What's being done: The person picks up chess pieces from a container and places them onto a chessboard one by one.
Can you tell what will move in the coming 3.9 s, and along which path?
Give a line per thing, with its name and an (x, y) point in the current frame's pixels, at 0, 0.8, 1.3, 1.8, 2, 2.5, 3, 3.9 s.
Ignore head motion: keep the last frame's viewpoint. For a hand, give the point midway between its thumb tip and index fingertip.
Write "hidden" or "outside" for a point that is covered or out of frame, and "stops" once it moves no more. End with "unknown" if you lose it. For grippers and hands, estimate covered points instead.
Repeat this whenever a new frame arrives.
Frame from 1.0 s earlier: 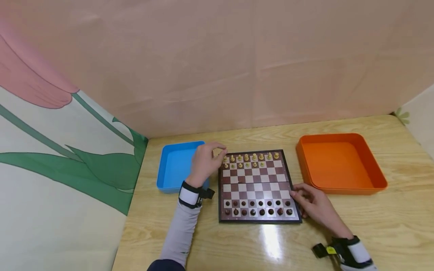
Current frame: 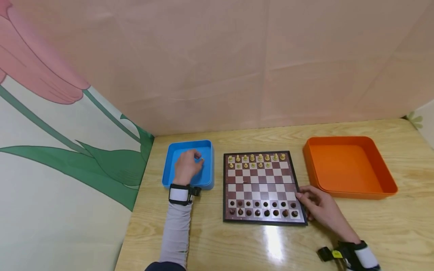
gold chess pawn: hidden (200, 164) (201, 164) (201, 163) (202, 165) (203, 159) (216, 155) (255, 155)
left hand: (214, 159) (212, 166) (212, 165) (212, 164) (212, 163) (214, 157) (229, 152) (267, 155)

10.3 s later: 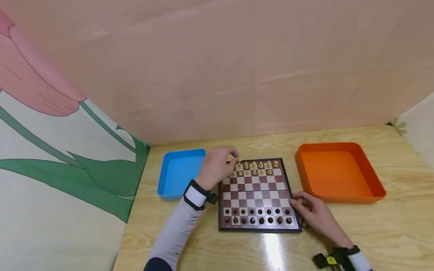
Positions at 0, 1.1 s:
gold chess pawn: (239, 160) (279, 168)
left hand: (250, 158) (290, 166)

